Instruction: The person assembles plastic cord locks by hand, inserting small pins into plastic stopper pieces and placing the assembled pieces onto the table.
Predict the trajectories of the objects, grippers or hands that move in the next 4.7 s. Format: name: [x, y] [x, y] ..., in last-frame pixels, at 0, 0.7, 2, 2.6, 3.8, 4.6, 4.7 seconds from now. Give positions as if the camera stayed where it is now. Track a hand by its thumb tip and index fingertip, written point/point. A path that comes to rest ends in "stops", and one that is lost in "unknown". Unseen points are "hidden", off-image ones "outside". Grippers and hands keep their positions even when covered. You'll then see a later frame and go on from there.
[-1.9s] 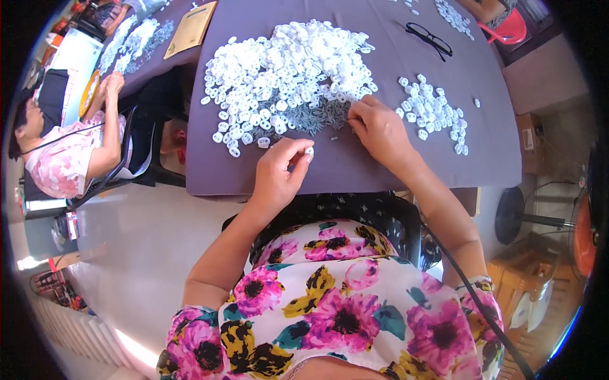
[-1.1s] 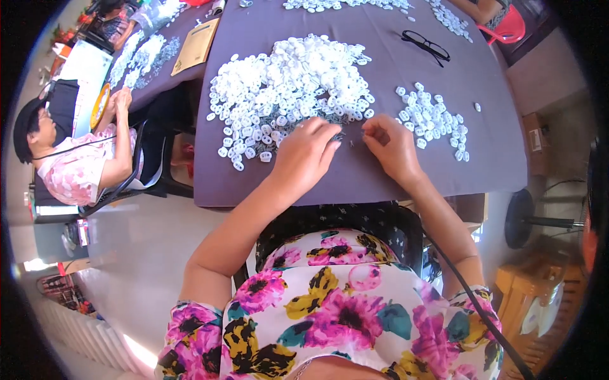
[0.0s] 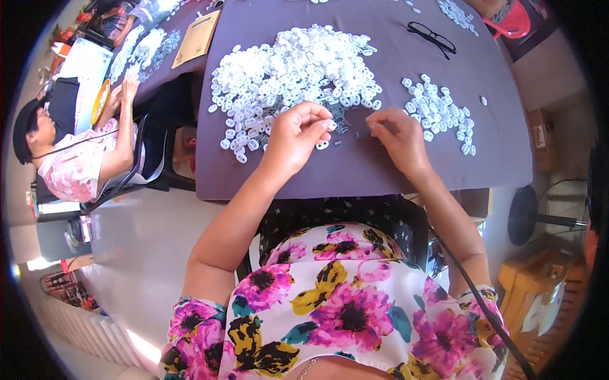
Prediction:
white plastic stopper piece: [331, 125] [333, 139] [339, 131] [350, 133] [357, 134] [341, 140] [342, 140]
left hand: [326, 123]/[329, 118] [327, 143]/[330, 132] [335, 133]/[336, 126] [333, 145]/[334, 139] [323, 151]/[324, 140] [322, 145]/[323, 135] [320, 147]/[321, 134]
right hand: [373, 126]/[372, 120] [345, 140]/[340, 137] [349, 135]/[344, 127] [354, 132]/[353, 129] [358, 136]/[358, 133] [342, 145]/[340, 141] [344, 143]/[344, 138]

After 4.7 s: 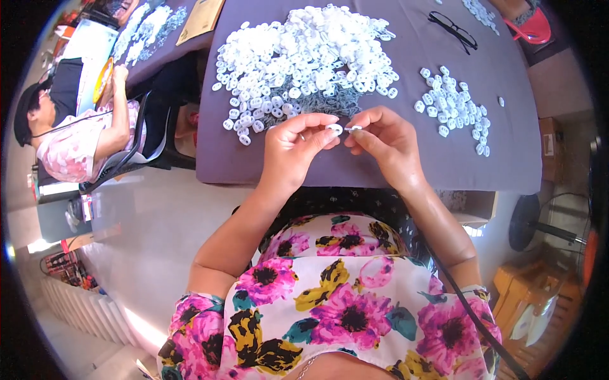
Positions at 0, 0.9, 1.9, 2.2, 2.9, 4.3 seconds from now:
white plastic stopper piece: [355, 128] [353, 136] [350, 140] [350, 139] [351, 169] [433, 127]
white plastic stopper piece: [334, 129] [337, 141] [340, 142] [342, 141] [346, 166] [433, 127]
left hand: [331, 134]/[332, 120] [334, 146]/[344, 127] [337, 151]/[341, 130] [338, 150]/[345, 130] [341, 174]/[351, 135] [338, 129]/[343, 112]
right hand: [357, 131]/[357, 126] [356, 140]/[353, 133] [355, 141]/[350, 134] [354, 141]/[350, 138] [356, 181]/[342, 157] [432, 141]/[430, 123]

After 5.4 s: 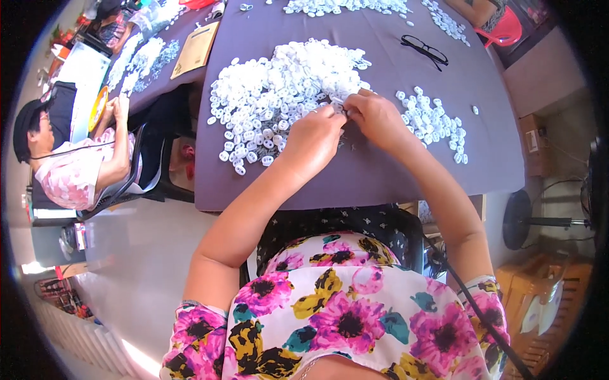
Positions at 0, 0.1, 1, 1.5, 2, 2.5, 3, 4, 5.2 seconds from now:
white plastic stopper piece: hidden hidden hidden hidden hidden [334, 161] [339, 168] [334, 173] [342, 165]
small gray pin: hidden hidden hidden hidden hidden [313, 161] [328, 168] [329, 173] [337, 172]
left hand: [339, 132]/[342, 125] [335, 132]/[337, 124] [329, 125]/[330, 120] [310, 159]/[310, 152] [305, 159]/[310, 150] [308, 165]/[311, 154] [320, 175]/[322, 168] [324, 176]/[328, 162] [330, 174]/[332, 144]
right hand: [356, 114]/[353, 108] [360, 118]/[358, 113] [367, 130]/[367, 124] [352, 130]/[352, 121] [353, 127]/[357, 125] [335, 167]/[323, 155] [344, 174]/[338, 164] [340, 177]/[335, 170] [345, 170]/[340, 162]

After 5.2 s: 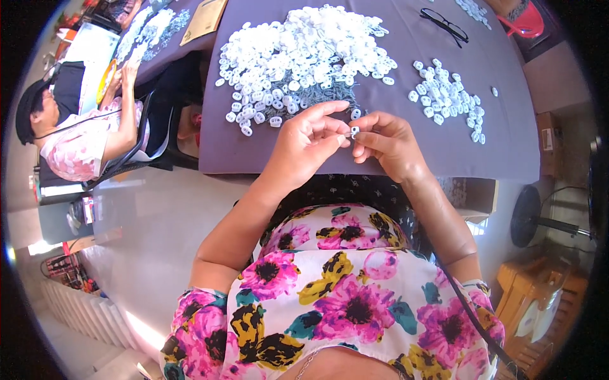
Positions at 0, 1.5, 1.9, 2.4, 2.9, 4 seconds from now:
white plastic stopper piece: [355, 131] [359, 130] [357, 132] [357, 134] [354, 135] [360, 157]
white plastic stopper piece: [356, 113] [340, 136] [342, 137] [347, 137] [347, 137] [359, 156]
left hand: [343, 138]/[345, 108] [340, 144]/[346, 126] [341, 145]/[350, 126] [346, 147]/[350, 127] [345, 147]/[348, 128] [354, 160]/[360, 119]
right hand: [359, 136]/[353, 128] [364, 133]/[359, 124] [362, 135]/[358, 127] [361, 137]/[358, 129] [359, 139]/[357, 131] [359, 171]/[354, 154]

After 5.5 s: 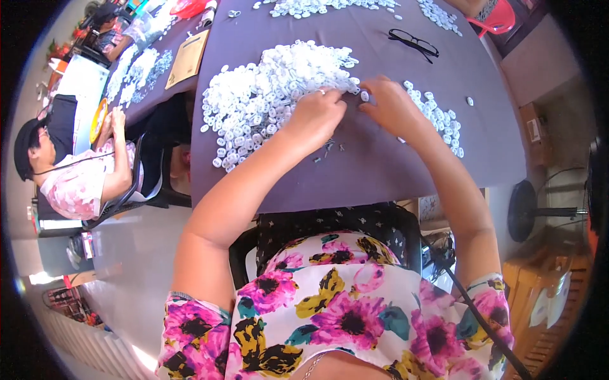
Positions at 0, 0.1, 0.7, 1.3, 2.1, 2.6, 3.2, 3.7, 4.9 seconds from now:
left hand: [335, 114]/[336, 110] [317, 114]/[318, 109] [291, 131]/[286, 126] [309, 136]/[308, 131] [308, 135]/[308, 133] [304, 152]/[301, 150] [307, 164]/[308, 155] [306, 166]/[306, 157] [306, 149]/[306, 142]
right hand: [369, 108]/[366, 92] [346, 95]/[344, 77] [330, 100]/[330, 95] [343, 99]/[339, 93] [326, 111]/[327, 106] [336, 132]/[336, 127] [340, 135]/[339, 133] [337, 136]/[338, 133] [345, 144]/[342, 134]

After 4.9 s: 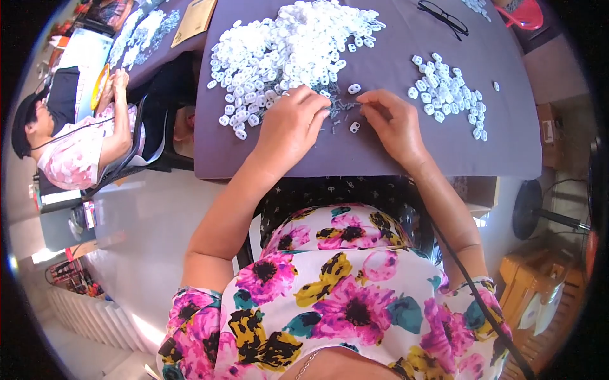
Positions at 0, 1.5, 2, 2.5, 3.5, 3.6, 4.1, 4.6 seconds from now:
white plastic stopper piece: hidden [370, 127] [382, 131] [350, 138] [342, 154] [342, 154] [345, 150] [349, 152]
small gray pin: hidden hidden hidden [337, 139] [335, 156] [335, 156] [340, 156] [345, 158]
left hand: [323, 111]/[325, 103] [335, 132]/[330, 125] [328, 129]/[327, 128] [331, 142]/[331, 138] [332, 159]/[331, 144] [332, 159]/[331, 144] [339, 156]/[342, 140] [341, 158]/[348, 139]
right hand: [367, 111]/[364, 99] [383, 129]/[379, 124] [391, 135]/[393, 128] [353, 142]/[352, 137] [348, 159]/[344, 150] [347, 159]/[344, 151] [350, 153]/[347, 149] [355, 155]/[354, 152]

